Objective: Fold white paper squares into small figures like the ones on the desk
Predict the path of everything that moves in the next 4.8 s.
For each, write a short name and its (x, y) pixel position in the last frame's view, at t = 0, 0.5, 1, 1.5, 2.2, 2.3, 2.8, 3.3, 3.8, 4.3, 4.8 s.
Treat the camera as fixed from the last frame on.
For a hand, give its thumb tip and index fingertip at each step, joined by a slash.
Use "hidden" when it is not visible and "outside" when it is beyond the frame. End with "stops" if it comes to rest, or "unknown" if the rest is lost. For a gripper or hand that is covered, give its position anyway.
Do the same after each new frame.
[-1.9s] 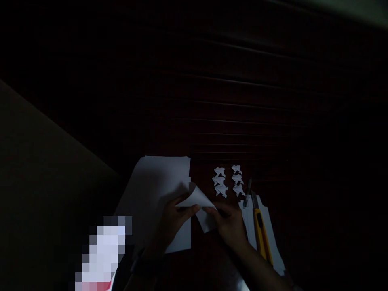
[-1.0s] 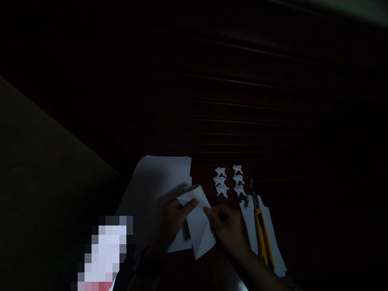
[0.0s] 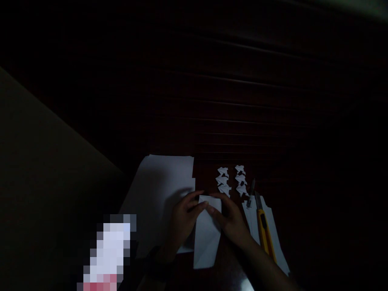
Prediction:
white paper square: (207, 230) (214, 234) (220, 237) stops
left hand: (206, 203)/(203, 192) (208, 204)/(206, 197) stops
right hand: (212, 207)/(211, 194) (216, 202)/(213, 198) (218, 201)/(215, 199) (218, 201)/(214, 200) (215, 203)/(215, 199) (216, 203)/(216, 196) (220, 199)/(218, 198) (220, 199)/(218, 198) (220, 199)/(218, 199) (220, 200)/(218, 199) (218, 200)/(218, 195)

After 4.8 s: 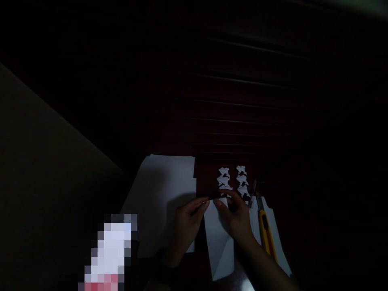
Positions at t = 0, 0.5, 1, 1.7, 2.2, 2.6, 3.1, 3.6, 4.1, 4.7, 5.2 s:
white paper square: (219, 238) (218, 234) (218, 234) (219, 238) (219, 234) (219, 234) (216, 231) (213, 229) (210, 223) (207, 220) (208, 215)
left hand: (207, 203)/(209, 200) (205, 202)/(206, 198) (204, 201)/(206, 198) (207, 203)/(208, 199) (208, 204)/(207, 195) (207, 203)/(207, 198) (203, 201)/(204, 197) (201, 200)/(201, 196) (197, 197)/(197, 194) (193, 195)/(192, 190) (205, 202)/(208, 203)
right hand: (220, 201)/(220, 195) (221, 199)/(224, 212) (221, 198)/(226, 213) (225, 196)/(228, 210) (223, 198)/(226, 211) (223, 197)/(228, 212) (219, 201)/(226, 215) (219, 201)/(223, 216) (217, 203)/(224, 218) (215, 206)/(222, 220) (217, 203)/(222, 215)

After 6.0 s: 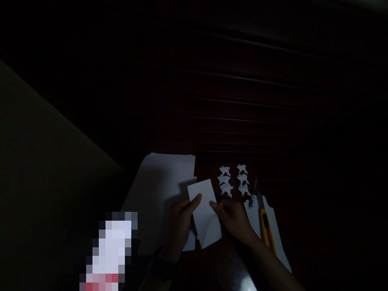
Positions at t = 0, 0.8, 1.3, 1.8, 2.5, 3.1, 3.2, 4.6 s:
white paper square: (204, 213) (204, 211) (202, 208) (199, 207) (194, 203) (208, 232) (210, 242) (206, 242)
left hand: (200, 200)/(203, 201) (201, 198)/(209, 194) (199, 196)/(207, 192) (195, 194)/(206, 191) (193, 192)/(199, 186) unknown
right hand: (214, 204)/(219, 217) (214, 204)/(221, 218) (213, 204)/(218, 217) (212, 206)/(214, 224) (209, 215)/(215, 226) (219, 221)/(224, 228) (220, 230)/(225, 234) (237, 224)/(234, 228)

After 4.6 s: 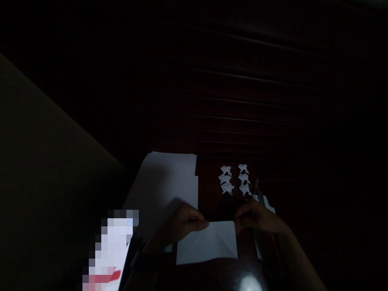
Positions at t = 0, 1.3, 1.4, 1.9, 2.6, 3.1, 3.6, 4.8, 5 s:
white paper square: (207, 242) (225, 216) (227, 215) (227, 209) (216, 248) outside outside outside outside
left hand: (208, 224)/(205, 233) (205, 214)/(208, 221) (204, 213)/(207, 221) (195, 206)/(199, 210) (210, 231)/(214, 235) (197, 275)/(198, 276) outside outside outside

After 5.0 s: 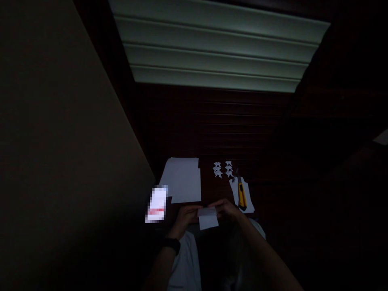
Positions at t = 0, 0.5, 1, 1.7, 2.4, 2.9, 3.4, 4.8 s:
white paper square: (208, 217) (208, 205) (211, 213) stops
right hand: (214, 210)/(210, 208) (215, 203)/(212, 200) (214, 204)/(211, 197) (212, 204)/(211, 202) (212, 204)/(211, 202) (212, 204)/(211, 202) (212, 204)/(211, 201) (213, 201)/(214, 205)

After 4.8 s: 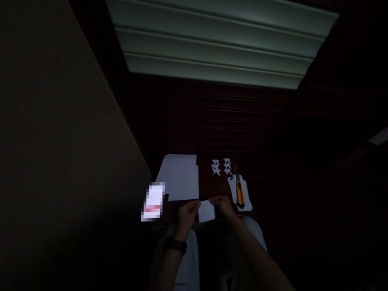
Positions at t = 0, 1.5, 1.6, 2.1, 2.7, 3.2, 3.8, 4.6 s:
white paper square: (206, 211) (205, 210) (205, 210) (204, 210) (203, 209) (203, 208) (201, 208) (199, 203)
left hand: (201, 204)/(200, 202) (199, 203)/(199, 202) (199, 203)/(199, 201) (197, 203)/(198, 201) (197, 203)/(197, 201) (197, 202)/(197, 200) (195, 202)/(194, 200) (191, 200)/(190, 198)

